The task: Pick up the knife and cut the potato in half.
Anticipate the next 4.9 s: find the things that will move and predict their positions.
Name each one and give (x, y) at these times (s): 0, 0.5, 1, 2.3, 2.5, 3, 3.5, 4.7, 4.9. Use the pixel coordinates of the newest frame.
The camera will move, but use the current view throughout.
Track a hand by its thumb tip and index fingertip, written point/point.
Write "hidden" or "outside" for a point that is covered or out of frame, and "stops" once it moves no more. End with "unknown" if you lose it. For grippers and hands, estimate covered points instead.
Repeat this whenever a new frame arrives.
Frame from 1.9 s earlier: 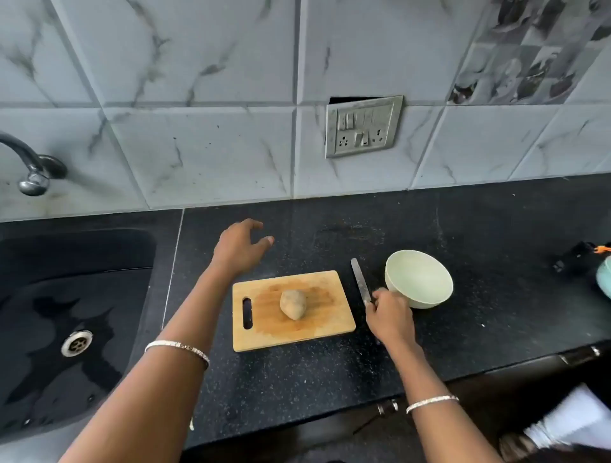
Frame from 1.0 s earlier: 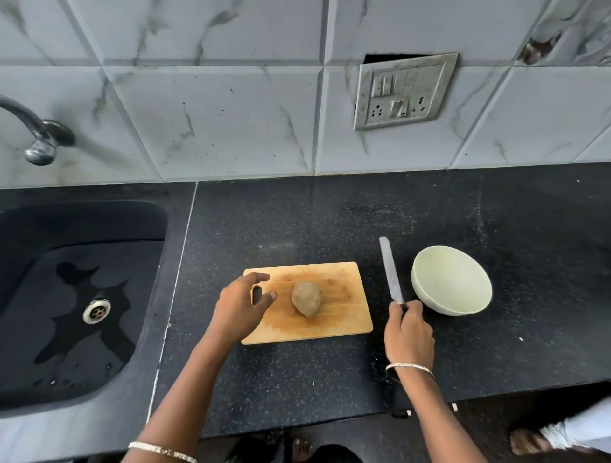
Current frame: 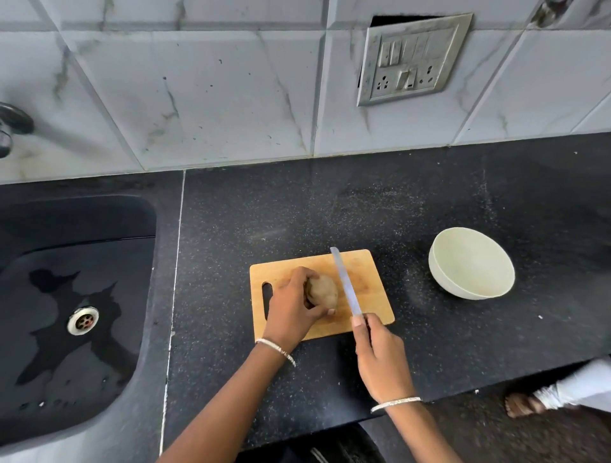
kitchen knife with black handle: (351, 298) (335, 303) (332, 297) (329, 296) (329, 297) (328, 302) (345, 340) (333, 263) (345, 254)
brown potato / potato half: (322, 292) (321, 291) (323, 290) (323, 288) (323, 289) (322, 290) (322, 289) (306, 287) (306, 286)
left hand: (337, 312)/(319, 278) (329, 308)/(318, 280) (327, 305)/(318, 277) (323, 302)/(316, 278) (324, 304)/(316, 280) (319, 304)/(313, 280) (319, 301)/(311, 280) (316, 306)/(307, 269) (313, 304)/(306, 265)
right hand: (357, 317)/(355, 332) (336, 320)/(345, 331) (334, 314)/(342, 319) (331, 311)/(339, 313) (331, 314)/(340, 317) (327, 317)/(335, 321) (348, 359)/(356, 366) (318, 288)/(328, 285) (321, 290)/(343, 280)

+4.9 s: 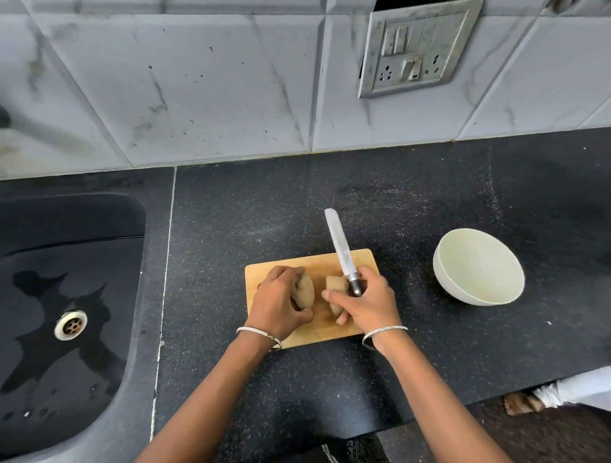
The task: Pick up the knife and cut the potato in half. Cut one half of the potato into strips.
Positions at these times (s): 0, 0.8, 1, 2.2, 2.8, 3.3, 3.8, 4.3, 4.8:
kitchen knife with black handle: (346, 259) (346, 280) (339, 301) (332, 301) (333, 307) (336, 319) (339, 323) (378, 344) (354, 316)
brown potato / potato half: (304, 291) (315, 293) (317, 294) (315, 292) (315, 293) (317, 293) (321, 293) (317, 289) (316, 290)
brown potato half: (336, 292) (355, 285) stops
left hand: (311, 311)/(304, 269) (322, 307)/(325, 283) (322, 306)/(325, 282) (315, 298)/(319, 279) (315, 300)/(321, 284) (319, 302)/(326, 275) (318, 299)/(334, 287) (330, 306)/(323, 269) (333, 300)/(321, 272)
right hand: (320, 297)/(343, 286) (356, 304)/(356, 321) (348, 319)/(349, 336) (335, 318)/(341, 326) (336, 323)/(343, 330) (340, 337)/(348, 342) (342, 340)/(350, 345) (390, 375)/(396, 391) (363, 338)/(366, 357)

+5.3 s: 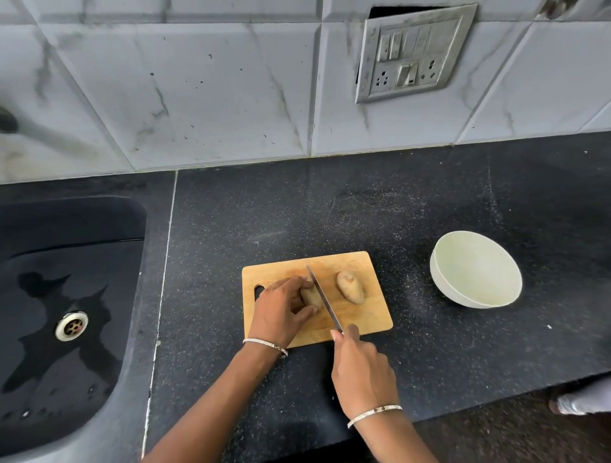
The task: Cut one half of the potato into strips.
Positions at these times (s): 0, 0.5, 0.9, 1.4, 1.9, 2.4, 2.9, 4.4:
kitchen knife with black handle: (330, 311) (322, 301) (320, 298) (327, 317) (335, 337) (336, 309) (323, 307) (338, 339)
left hand: (317, 309)/(314, 286) (313, 307)/(311, 287) (312, 307)/(312, 287) (310, 306)/(312, 280) (313, 302)/(326, 281) (313, 306)/(309, 285) stops
right hand: (334, 328)/(343, 332) (324, 314)/(333, 318) (322, 310)/(330, 316) (326, 329)/(336, 331) (337, 357)/(347, 363) (341, 325)/(347, 334) (325, 324)/(334, 328) (346, 360)/(354, 378)

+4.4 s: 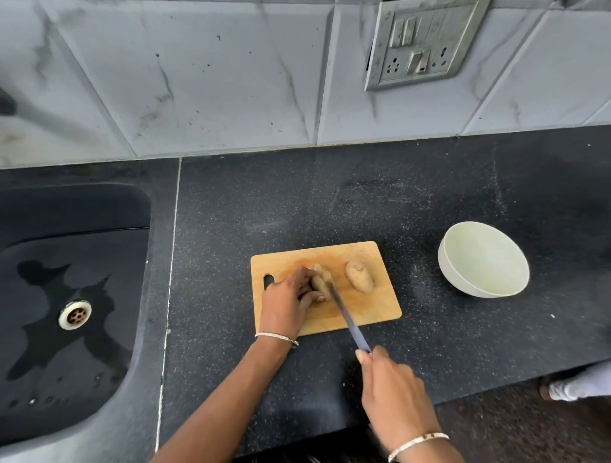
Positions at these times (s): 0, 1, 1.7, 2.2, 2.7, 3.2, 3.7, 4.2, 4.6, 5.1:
kitchen knife with black handle: (351, 327) (318, 279) (330, 308) (357, 332) (374, 304) (357, 303) (347, 301) (352, 298) (350, 307) (346, 304)
left hand: (321, 293)/(315, 275) (312, 291)/(312, 276) (316, 289)/(312, 273) (307, 288)/(313, 270) (316, 277)/(340, 278) (324, 279)/(298, 271) (317, 274)/(310, 255) (324, 287)/(324, 271) stops
right hand: (360, 346)/(367, 364) (318, 290)/(328, 296) (330, 323)/(341, 321) (371, 364)/(381, 381) (383, 336)/(381, 356) (367, 324)/(365, 344) (353, 320)/(355, 340) (357, 315)/(359, 334) (354, 324)/(356, 337) (351, 320)/(356, 332)

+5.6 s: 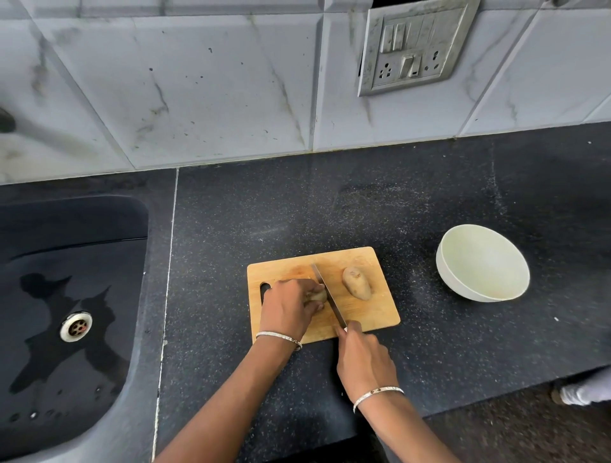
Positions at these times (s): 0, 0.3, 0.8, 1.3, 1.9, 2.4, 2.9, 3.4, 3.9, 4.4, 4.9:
kitchen knife with black handle: (335, 308) (339, 317) (340, 314) (340, 316) (368, 355) (357, 323) (342, 317) (332, 310) (335, 321) stops
left hand: (320, 298)/(322, 283) (322, 300)/(321, 284) (321, 303)/(330, 277) (319, 303)/(334, 291) (323, 305)/(337, 293) (321, 302)/(316, 277) (319, 297)/(318, 284) (318, 299)/(317, 284) (317, 300)/(317, 285) (316, 297)/(326, 273) (320, 298)/(328, 283)
right hand: (340, 325)/(347, 330) (344, 334)/(351, 334) (344, 329)/(350, 329) (343, 329)/(349, 326) (381, 380)/(389, 392) (367, 346)/(374, 362) (347, 334)/(353, 340) (337, 327)/(344, 329) (341, 339)/(349, 343) (345, 336)/(353, 336) (340, 334)/(347, 332)

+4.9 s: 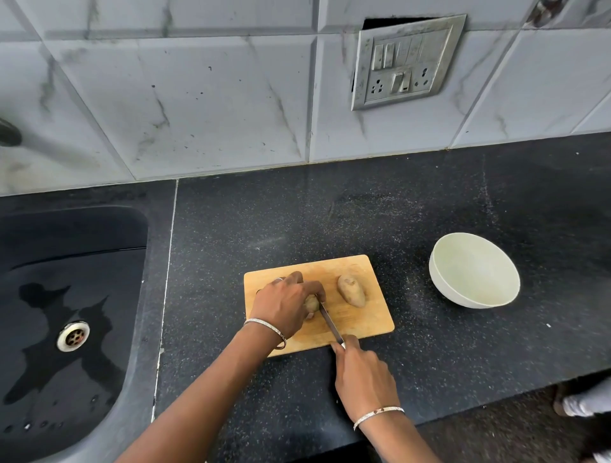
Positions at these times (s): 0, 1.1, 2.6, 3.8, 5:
kitchen knife with black handle: (332, 327) (369, 342) (334, 325) (322, 320) (326, 328)
left hand: (315, 305)/(323, 290) (324, 308)/(321, 284) (311, 307)/(307, 291) (311, 309)/(306, 293) (322, 295)/(318, 289)
right hand: (335, 340)/(342, 339) (381, 368)/(390, 382) (337, 344)/(345, 353) (325, 338)/(333, 340) (326, 339)/(334, 336)

